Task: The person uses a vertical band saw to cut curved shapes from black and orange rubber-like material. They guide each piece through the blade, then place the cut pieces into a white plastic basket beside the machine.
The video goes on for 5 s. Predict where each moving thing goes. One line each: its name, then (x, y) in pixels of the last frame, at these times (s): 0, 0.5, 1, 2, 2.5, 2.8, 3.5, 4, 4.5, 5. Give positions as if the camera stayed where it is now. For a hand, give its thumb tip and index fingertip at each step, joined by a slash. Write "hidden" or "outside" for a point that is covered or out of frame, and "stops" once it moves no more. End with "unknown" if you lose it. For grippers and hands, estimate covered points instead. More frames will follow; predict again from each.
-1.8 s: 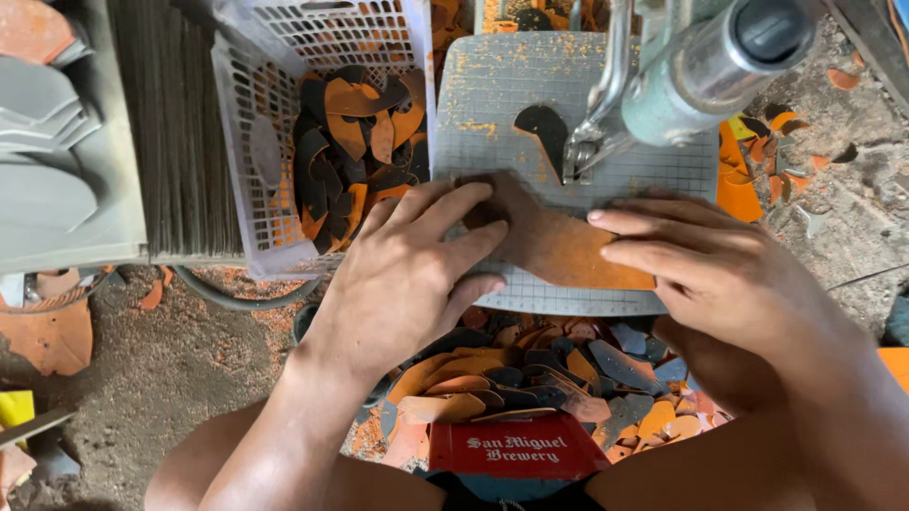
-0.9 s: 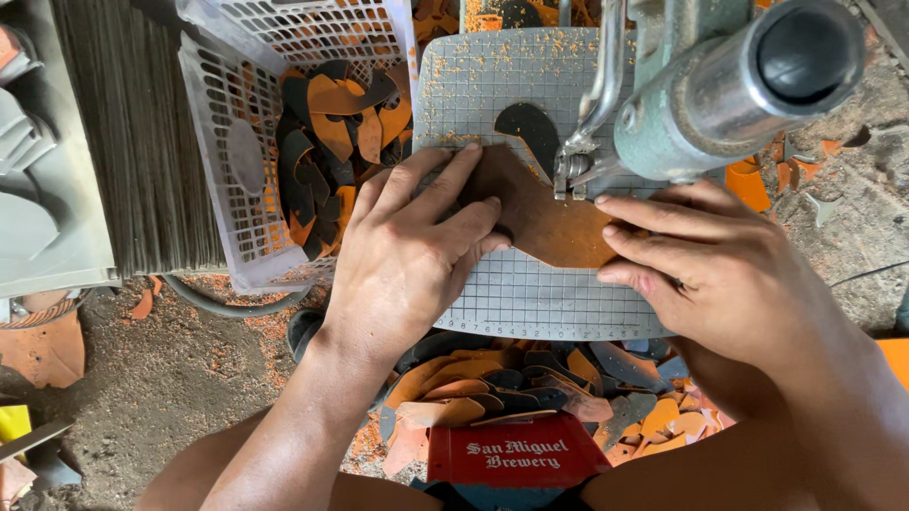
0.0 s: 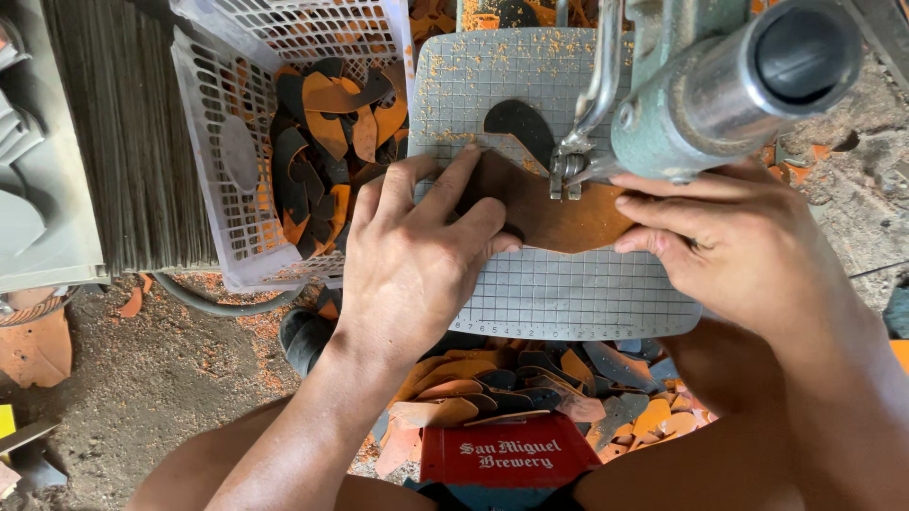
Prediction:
brown-orange curved rubber piece: (551, 216) (554, 213) (559, 212) (555, 208) (558, 194) (562, 180) (556, 163) (553, 157) (552, 160) (547, 152)
left hand: (519, 245)/(482, 226) (528, 252)/(496, 202) (549, 255)/(514, 222) (492, 282)/(490, 231) (534, 295)/(506, 252) (558, 296)/(522, 262) (586, 278)/(547, 255) (597, 277)/(551, 240) (463, 166)/(472, 101) (503, 247)/(524, 188)
right hand: (649, 230)/(630, 211) (641, 213)/(653, 172) (652, 156)/(654, 144) (578, 248)/(604, 210) (584, 229)/(603, 198) (589, 224)/(601, 186) (596, 205)/(599, 172) (595, 194)/(595, 158) (542, 290)/(595, 241) (558, 275)/(590, 235)

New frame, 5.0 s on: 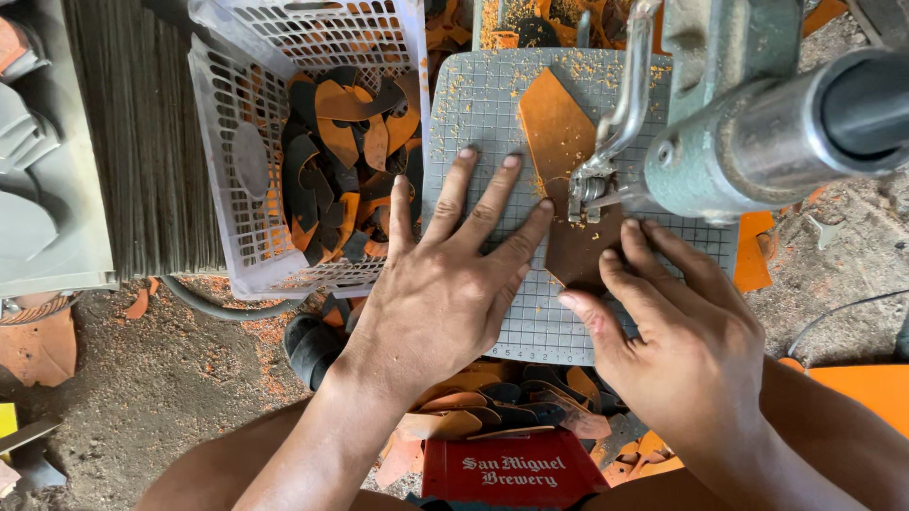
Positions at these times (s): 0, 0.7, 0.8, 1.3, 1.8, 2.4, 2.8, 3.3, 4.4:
brown-orange curved rubber piece: (568, 173) (565, 164) (563, 162) (556, 153) (547, 140) (541, 133) (531, 132) (523, 126) (360, 138)
left hand: (520, 268)/(543, 210) (530, 266)/(543, 211) (531, 267)/(543, 210) (529, 255)/(539, 202) (521, 250)/(529, 195) (512, 246)/(530, 188) (511, 247)/(531, 189) (506, 249)/(525, 185) (259, 161)/(232, 110)
right hand: (575, 298)/(609, 258) (596, 281)/(622, 232) (598, 278)/(621, 229) (616, 258)/(624, 215) (611, 247)/(623, 201) (617, 229)/(629, 189) (610, 220)/(634, 162) (650, 191)/(657, 153) (719, 171)/(724, 136)

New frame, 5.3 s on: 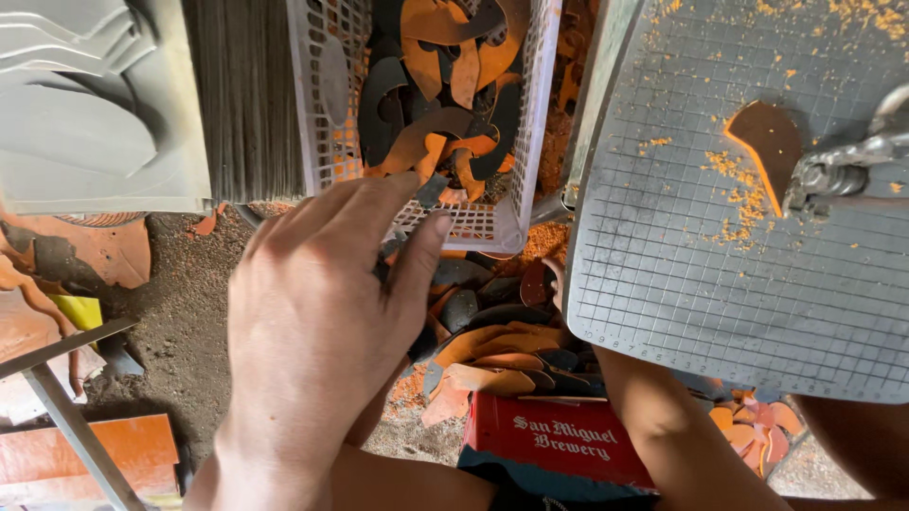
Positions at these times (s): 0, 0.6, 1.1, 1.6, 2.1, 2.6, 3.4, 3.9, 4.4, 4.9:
black rubber piece with orange stripe: hidden hidden outside (782, 274) (758, 239) (756, 232) (760, 222) (768, 226) (770, 221) (798, 223)
left hand: (434, 218)/(404, 185) (498, 245)/(461, 202) (634, 273)/(607, 224) (658, 341)/(692, 288) (694, 271)/(710, 186) (707, 267)/(704, 191) (743, 278)/(706, 201) (772, 275)/(722, 231) (793, 271)/(747, 231) (807, 268)/(753, 205)
right hand: (545, 259)/(556, 250) (586, 366)/(553, 323) (858, 384)/(899, 348) (866, 319)/(864, 271) (800, 311)/(813, 275) (833, 292)/(829, 262) (898, 236)/(895, 208) outside outside (880, 232)/outside

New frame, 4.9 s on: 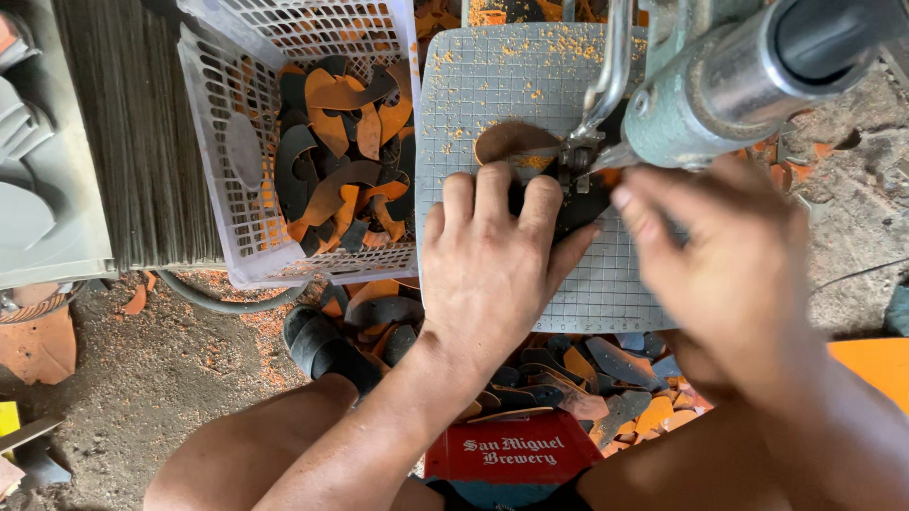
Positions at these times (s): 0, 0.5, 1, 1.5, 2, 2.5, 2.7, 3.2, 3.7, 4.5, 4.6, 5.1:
black rubber piece with orange stripe: (574, 202) (561, 198) (564, 190) (570, 183) (570, 169) (565, 163) (565, 161) (562, 157) (553, 150) (547, 142) (545, 138) (539, 126)
left hand: (590, 234)/(541, 193) (506, 245)/(505, 173) (530, 296)/(518, 200) (552, 293)/(525, 204) (574, 287)/(531, 207) (592, 276)/(535, 203) (593, 269)/(536, 200) (548, 308)/(533, 199) (535, 260)/(538, 195) (533, 244)/(535, 180) stops
right hand: (623, 198)/(634, 177) (583, 227)/(601, 194) (588, 208)/(597, 180) (596, 205)/(598, 175) (606, 183)/(611, 154) (609, 176)/(608, 139) (606, 172)/(607, 147) (550, 272)/(592, 229) (571, 268)/(601, 221) (595, 242)/(607, 196) (601, 239)/(609, 194) (604, 225)/(608, 178)

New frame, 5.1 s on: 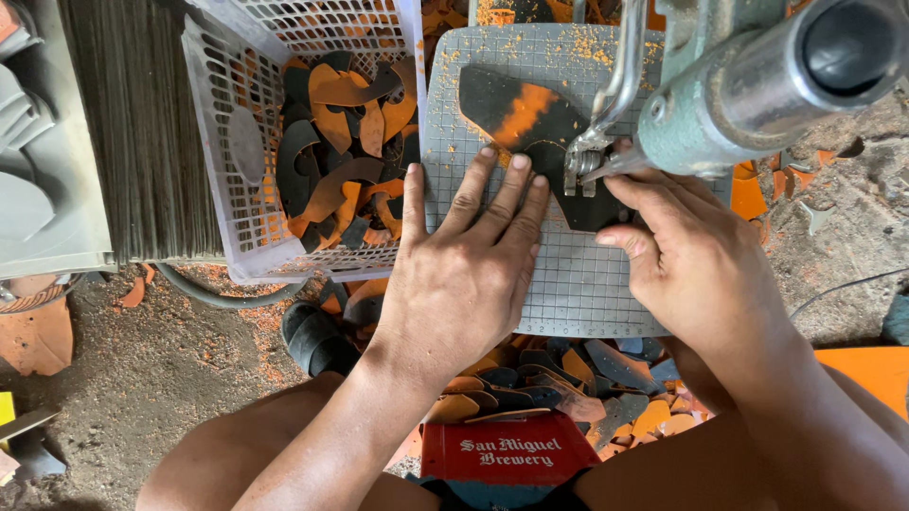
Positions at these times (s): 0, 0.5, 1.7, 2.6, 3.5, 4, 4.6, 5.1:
black rubber piece with orange stripe: (547, 128) (538, 118) (519, 107) (508, 109) (301, 149) stops
plain black curved rubber piece: hidden hidden hidden hidden hidden hidden (692, 259) (613, 243)
left hand: (531, 244)/(537, 182) (534, 238)/(542, 181) (522, 220)/(533, 164) (501, 224)/(525, 160) (261, 201)/(204, 161) (280, 229)/(226, 194) (410, 253)/(380, 223) (546, 315)/(539, 258)
right hand: (609, 229)/(615, 182) (620, 215)/(620, 171) (612, 182)/(617, 149) (633, 162)/(634, 130) (549, 267)/(546, 246) (452, 328)/(449, 319) (684, 360)/(674, 336) (673, 292)/(664, 245)

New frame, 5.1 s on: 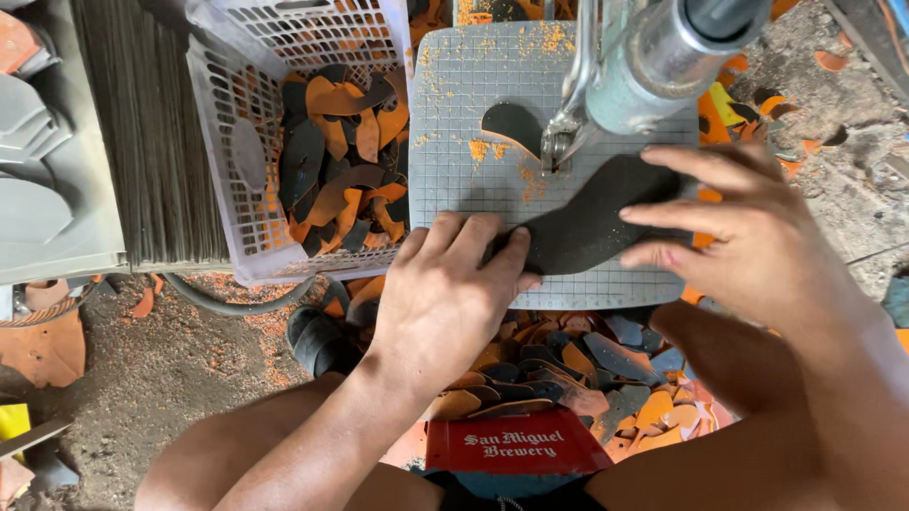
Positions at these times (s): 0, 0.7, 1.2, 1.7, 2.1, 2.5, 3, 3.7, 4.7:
plain black curved rubber piece: (589, 220) (577, 197) (572, 191) (570, 190) (565, 185) (567, 177) (569, 180) (568, 175) (564, 161)
left hand: (530, 290)/(520, 235) (526, 251)/(513, 203) (513, 230)/(504, 180) (495, 204)/(489, 152) (489, 181)/(482, 127) (492, 150)/(478, 93) (540, 239)/(504, 174) (539, 206)/(503, 137) (525, 159)/(522, 91)
right hand: (651, 265)/(639, 220) (654, 202)/(636, 172) (624, 216)/(622, 176) (588, 231)/(615, 180) (576, 228)/(610, 182) (559, 227)/(608, 193) (645, 243)/(630, 205) (587, 260)/(603, 212) (532, 248)/(566, 206)

